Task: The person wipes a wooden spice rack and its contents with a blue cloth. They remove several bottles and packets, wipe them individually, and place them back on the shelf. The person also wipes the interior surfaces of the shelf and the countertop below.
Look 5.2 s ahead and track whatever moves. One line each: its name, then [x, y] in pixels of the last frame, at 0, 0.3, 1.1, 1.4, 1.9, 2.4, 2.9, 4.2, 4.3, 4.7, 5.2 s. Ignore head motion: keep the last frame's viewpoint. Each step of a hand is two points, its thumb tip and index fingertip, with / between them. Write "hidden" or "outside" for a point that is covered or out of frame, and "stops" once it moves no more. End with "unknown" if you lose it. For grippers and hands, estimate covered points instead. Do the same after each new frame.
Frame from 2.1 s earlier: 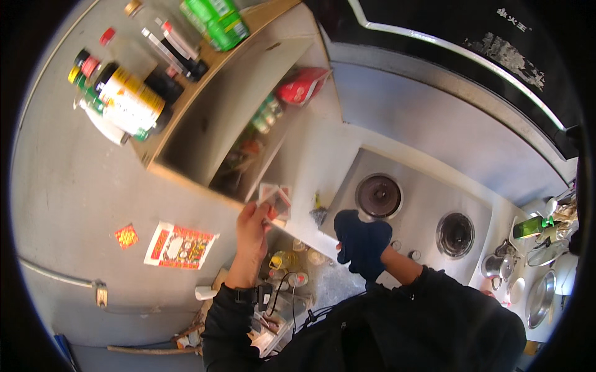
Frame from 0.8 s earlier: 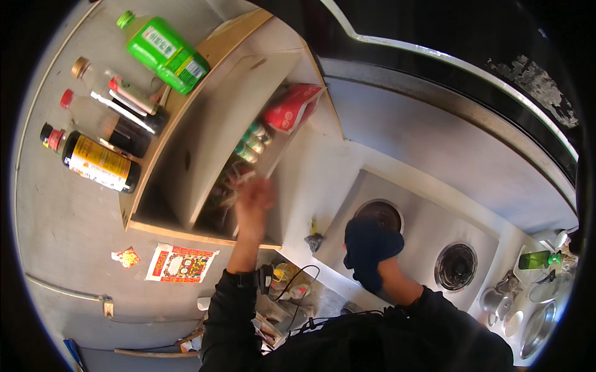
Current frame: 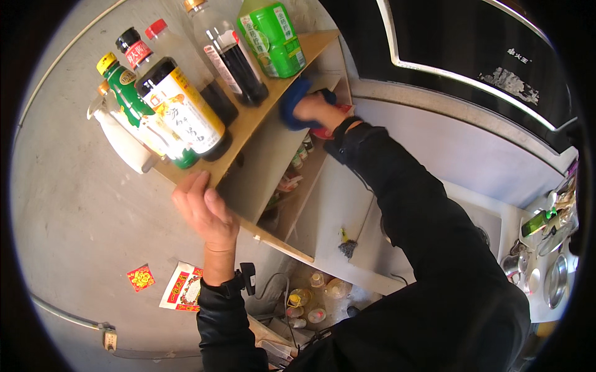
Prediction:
blue cloth: [296, 102] [293, 121] [307, 80] [280, 113] [292, 99] [304, 87] hidden [269, 167] [266, 153] [282, 106] [312, 90]
left hand: [213, 186]/[207, 171] [209, 190]/[204, 174] [194, 207]/[193, 186] [190, 208]/[188, 185] [184, 219]/[177, 191] [190, 224]/[185, 195] [200, 213]/[197, 191] [207, 193]/[203, 178] [202, 196]/[200, 182] [198, 205]/[196, 186] [194, 210]/[193, 189]
right hand: [300, 105]/[299, 98] [264, 166]/[262, 153] [306, 85]/[301, 78] [260, 118]/[260, 118] [259, 109]/[253, 105] [300, 80]/[299, 76] [293, 87]/[293, 83] [267, 209]/[266, 208] [271, 187]/[270, 186] [292, 120]/[292, 120] [312, 87]/[313, 79]

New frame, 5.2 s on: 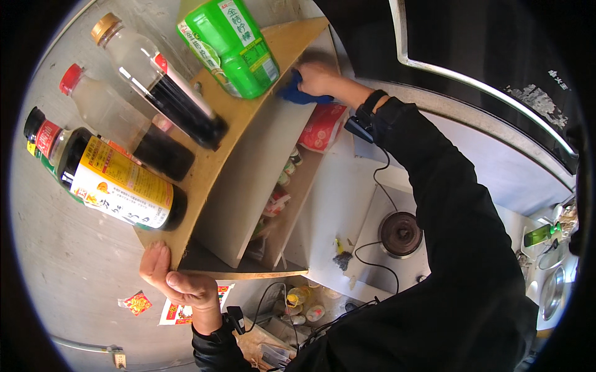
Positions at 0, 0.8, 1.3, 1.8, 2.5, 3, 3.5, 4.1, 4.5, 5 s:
blue cloth: [300, 91] [229, 189] [336, 226] [376, 264] [374, 269] stops
left hand: [167, 278]/[163, 248] [170, 269]/[167, 246] [168, 254]/[163, 229] [160, 254]/[155, 223] [149, 230]/[147, 207] unknown
right hand: [300, 87]/[302, 76] [241, 191]/[234, 178] [338, 208]/[338, 198] [377, 262]/[386, 247] [401, 309]/[409, 309] [470, 314]/[476, 314] [492, 311]/[496, 311] [473, 286]/[475, 282] [412, 285]/[412, 279] [341, 272]/[340, 263]

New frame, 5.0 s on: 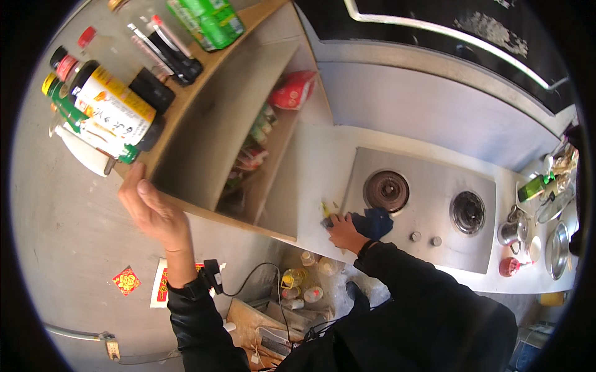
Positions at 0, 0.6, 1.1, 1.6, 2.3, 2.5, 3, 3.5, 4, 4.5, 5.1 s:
steel wool scrubber: [329, 222] [215, 151] [246, 103] [262, 82] [222, 155] [217, 166] [312, 111] [340, 184] stops
red spray bottle: [509, 267] [509, 267] [509, 267] [509, 267] [509, 267] [509, 267] [509, 267] [509, 267] [509, 267] [509, 270] [493, 240]
right hand: [332, 238]/[330, 230] [234, 167]/[220, 156] [251, 121]/[253, 120] [257, 107]/[254, 108] [238, 164]/[231, 161] [231, 173]/[223, 170] [317, 117]/[311, 106] [373, 177]/[385, 159] [492, 267]/[503, 277] [515, 263]/[511, 264] [497, 230]/[506, 198]

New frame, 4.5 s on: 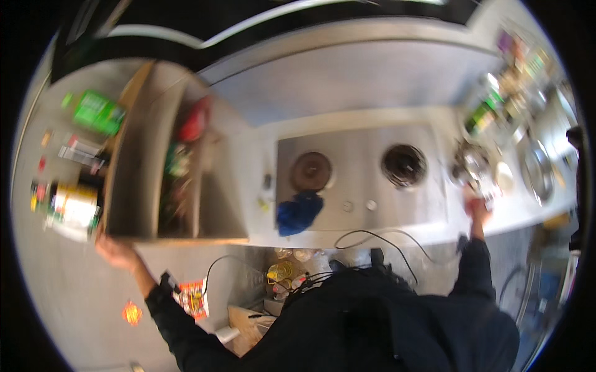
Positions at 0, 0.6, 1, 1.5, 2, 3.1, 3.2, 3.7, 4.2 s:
red spray bottle: [478, 204] [373, 204] [183, 246] [173, 200] [185, 127] [186, 246] [191, 239] [302, 209] [447, 202]
left hand: [103, 230]/[101, 222] [99, 241]/[99, 232] [101, 238]/[100, 229] [102, 240]/[100, 232] [101, 240]/[100, 231] [100, 240]/[99, 230] [100, 239]/[99, 229] [98, 242]/[94, 232] [93, 238]/[90, 228]
right hand: [482, 195]/[479, 197] [384, 187]/[380, 150] [170, 238]/[162, 229] [151, 190]/[146, 179] [165, 113]/[172, 112] [160, 232]/[155, 222] [165, 223]/[155, 207] [294, 187]/[293, 166] [452, 187]/[459, 179]

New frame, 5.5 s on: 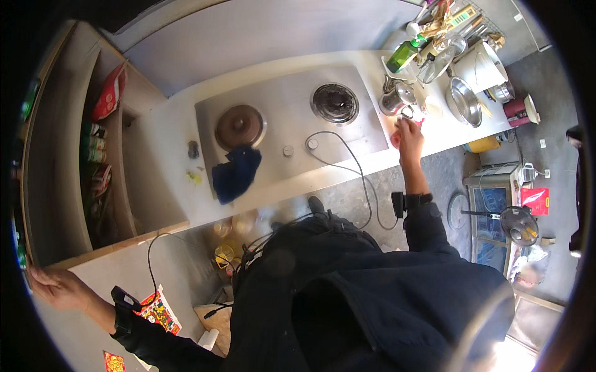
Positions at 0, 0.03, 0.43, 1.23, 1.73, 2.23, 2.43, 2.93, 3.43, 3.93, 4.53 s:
steel wool scrubber: [194, 150] [194, 150] [194, 150] [198, 148] [63, 190] [76, 224] [75, 134] [68, 155] [87, 65] [91, 61] [96, 56]
left hand: [33, 270]/[28, 260] [34, 269]/[28, 259] [36, 255]/[30, 245] [36, 271]/[31, 259] [38, 269]/[33, 259] [39, 262]/[33, 258] [40, 247]/[33, 242] [38, 289]/[32, 273] unknown
right hand: [403, 123]/[401, 121] [402, 108]/[396, 105] unknown

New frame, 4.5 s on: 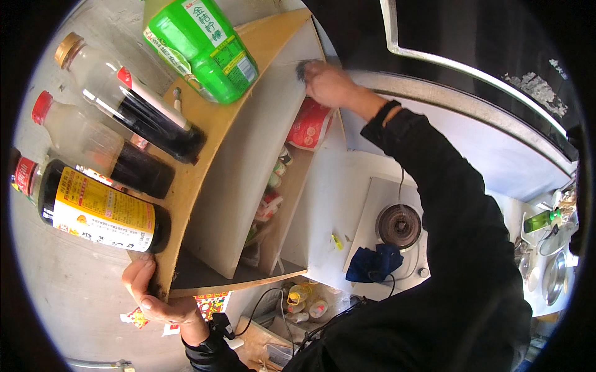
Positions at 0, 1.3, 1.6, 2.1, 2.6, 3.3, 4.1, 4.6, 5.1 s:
steel wool scrubber: [305, 70] [281, 74] [238, 120] [208, 213] [281, 71] [220, 184] [256, 109] [278, 99] [218, 225]
right hand: [310, 89]/[315, 85] [284, 94]/[290, 91] [247, 136]/[248, 134] [234, 232]/[225, 222] [283, 86]/[287, 81] [244, 206]/[239, 197] [270, 124]/[275, 120] [281, 111]/[277, 105] [239, 234]/[228, 226]

